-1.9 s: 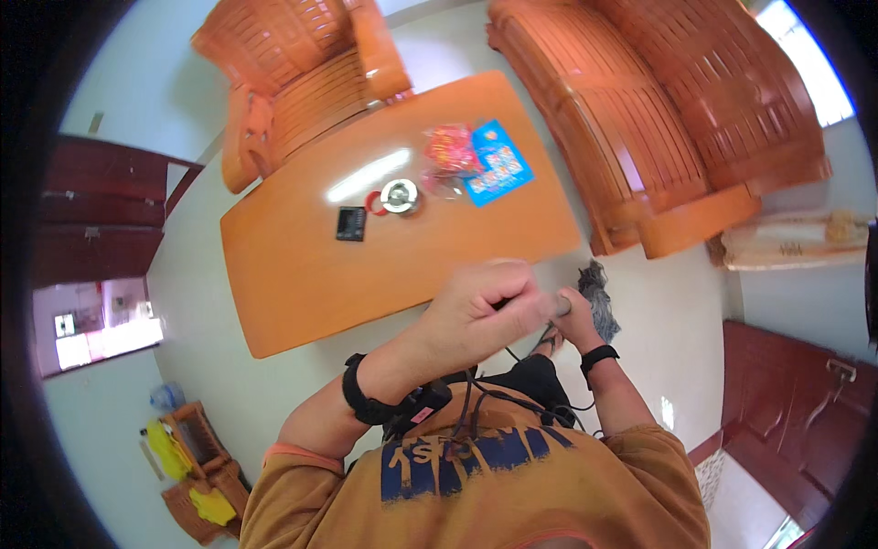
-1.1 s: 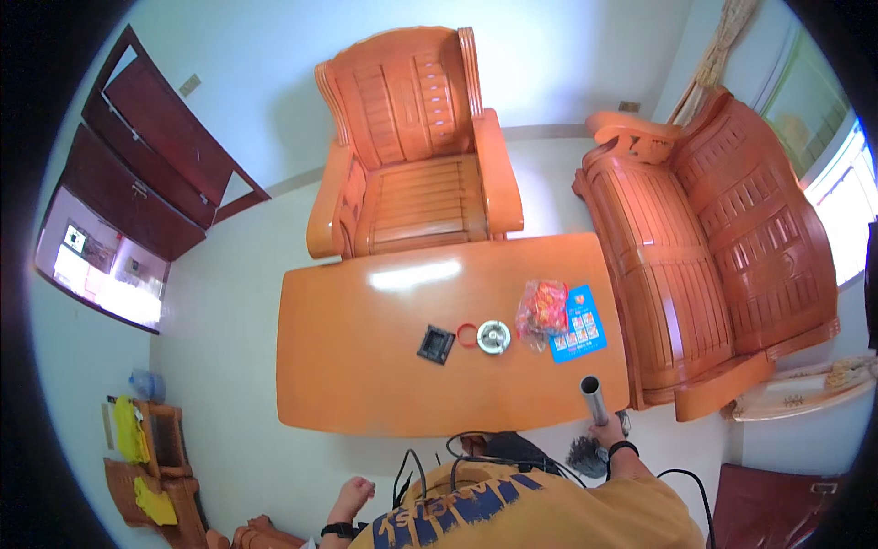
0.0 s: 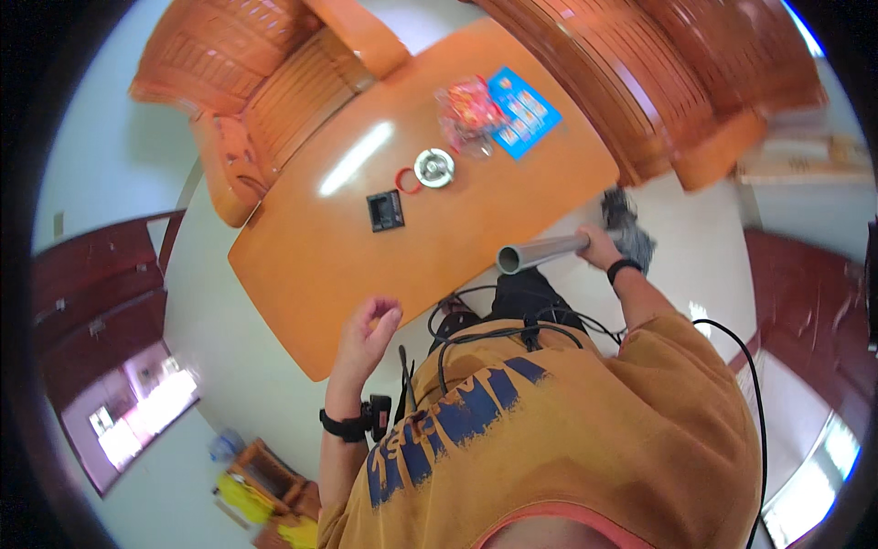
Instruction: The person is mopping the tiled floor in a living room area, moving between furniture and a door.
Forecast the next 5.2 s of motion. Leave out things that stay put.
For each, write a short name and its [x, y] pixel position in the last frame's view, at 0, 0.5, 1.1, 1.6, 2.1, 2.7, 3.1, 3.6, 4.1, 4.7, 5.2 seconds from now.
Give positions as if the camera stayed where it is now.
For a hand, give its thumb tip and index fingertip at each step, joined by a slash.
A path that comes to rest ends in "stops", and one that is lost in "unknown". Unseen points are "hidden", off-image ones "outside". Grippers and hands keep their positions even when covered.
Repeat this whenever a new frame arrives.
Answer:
gray string mop: [573, 243] [556, 320] [548, 378] [610, 415] [574, 430] [534, 459] [471, 455] [513, 386] [507, 358] [502, 364] [458, 412]
left hand: [398, 310]/[395, 303] [457, 434]/[453, 431] [490, 509]/[475, 500] [606, 465]/[590, 463] [567, 489]/[561, 472] [567, 478]/[566, 474] [499, 457]/[501, 453] [406, 382]/[421, 359] [403, 341]/[408, 335] [460, 329]/[468, 323] [458, 380]/[462, 378]
right hand: [577, 247]/[578, 235] [507, 312]/[511, 306] [474, 368]/[476, 365] [588, 381]/[591, 381] [547, 374]/[551, 375] [527, 429]/[531, 432] [455, 432]/[459, 435] [494, 381]/[497, 384] [493, 362]/[491, 362] [512, 376]/[516, 372] [453, 422]/[459, 422]

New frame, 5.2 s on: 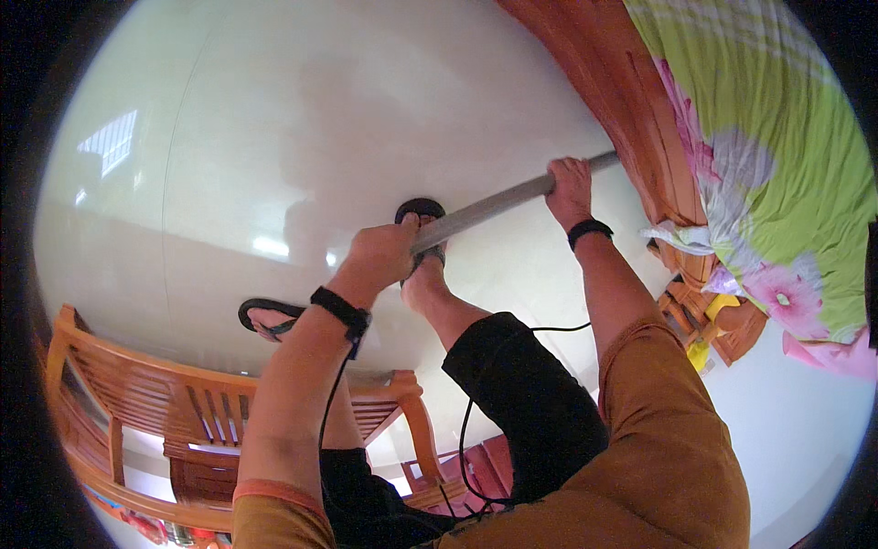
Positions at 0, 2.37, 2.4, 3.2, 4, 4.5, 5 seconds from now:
gray string mop: [514, 196] outside outside outside [668, 431] outside outside
right hand: [550, 181]/[549, 168] [586, 453]/[604, 451] [571, 480]/[591, 482] outside [637, 385]/[643, 384] [520, 544]/[527, 546] outside

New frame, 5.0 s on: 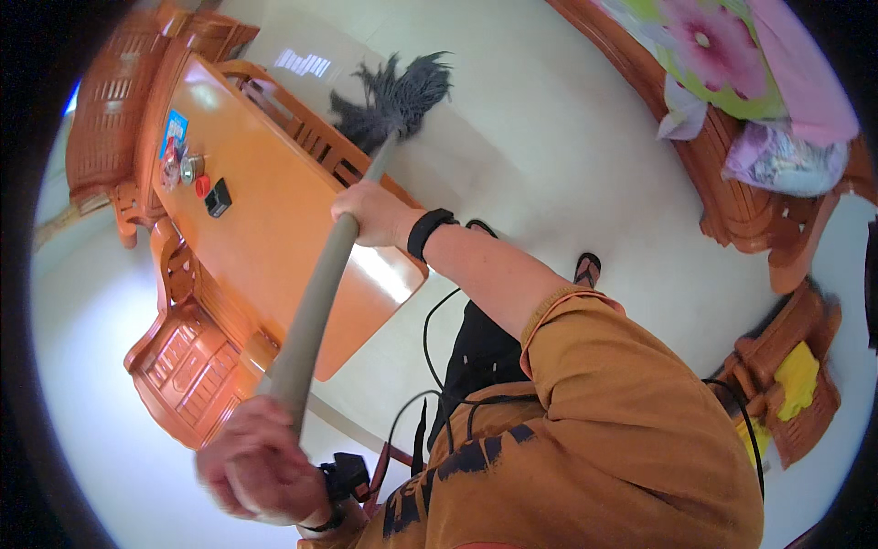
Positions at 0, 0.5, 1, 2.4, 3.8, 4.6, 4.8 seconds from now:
gray string mop: [344, 231] [597, 317] [709, 309] [453, 491] [452, 494] [633, 430] [678, 407]
left hand: [232, 447]/[263, 455] outside [704, 389]/[702, 394] outside outside [591, 517]/[589, 519] [651, 484]/[646, 488]
right hand: [342, 225]/[346, 218] [532, 299]/[532, 294] [668, 282]/[672, 278] [457, 459]/[456, 460] [446, 486]/[444, 487] [613, 395]/[612, 395] [657, 372]/[657, 372]

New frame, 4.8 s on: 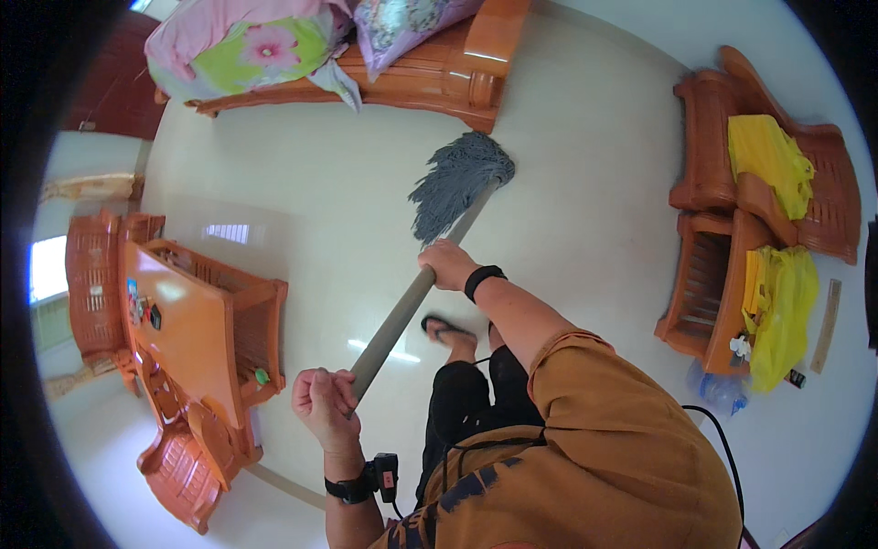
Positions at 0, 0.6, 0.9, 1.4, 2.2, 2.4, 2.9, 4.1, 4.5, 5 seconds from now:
gray string mop: [427, 277] [455, 213] [510, 154] [610, 33] outside outside outside outside outside outside
left hand: [315, 370]/[326, 385] [341, 268]/[348, 285] [436, 187]/[443, 200] [551, 31]/[559, 45] outside outside outside outside outside outside
right hand: [430, 270]/[427, 270] [459, 220]/[454, 220] [505, 170]/[498, 170] outside unknown

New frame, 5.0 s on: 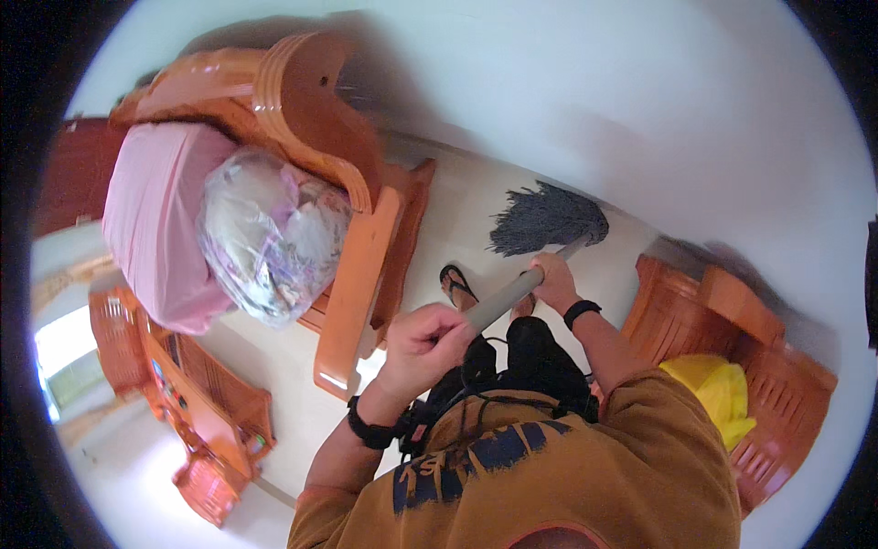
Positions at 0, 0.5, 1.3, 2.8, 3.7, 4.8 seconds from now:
gray string mop: [530, 280] [420, 244] [588, 252] [670, 252] [620, 440] [488, 447]
left hand: [461, 328]/[460, 333] [264, 298]/[270, 308] [517, 241]/[504, 262] [782, 181]/[767, 184] [680, 464]/[667, 466] [426, 525]/[408, 525]
right hand: [530, 281]/[530, 269] [410, 244]/[410, 235] [562, 250]/[558, 246] [625, 228]/[629, 225] [586, 399]/[589, 401] [474, 400]/[477, 397]

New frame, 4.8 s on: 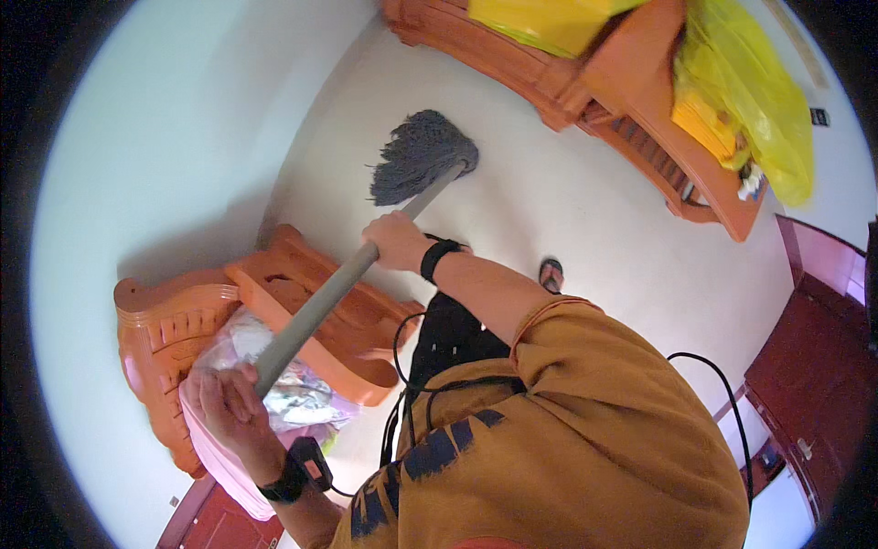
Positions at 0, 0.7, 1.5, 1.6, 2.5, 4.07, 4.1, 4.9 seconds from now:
gray string mop: [368, 254] [656, 306] [412, 410] [418, 416] [649, 341] [685, 351] [681, 357] [545, 483]
left hand: [204, 369]/[220, 392] [656, 345]/[651, 354] [405, 530]/[414, 533] [390, 540]/[400, 544] [614, 393]/[613, 400] [677, 392]/[676, 401] [669, 403]/[668, 411] outside
right hand: [378, 251]/[376, 247] [627, 287]/[633, 285] [404, 383]/[403, 377] [412, 392]/[408, 387] [626, 322]/[627, 317] [655, 322]/[659, 321] [650, 327]/[653, 326] [526, 455]/[523, 457]

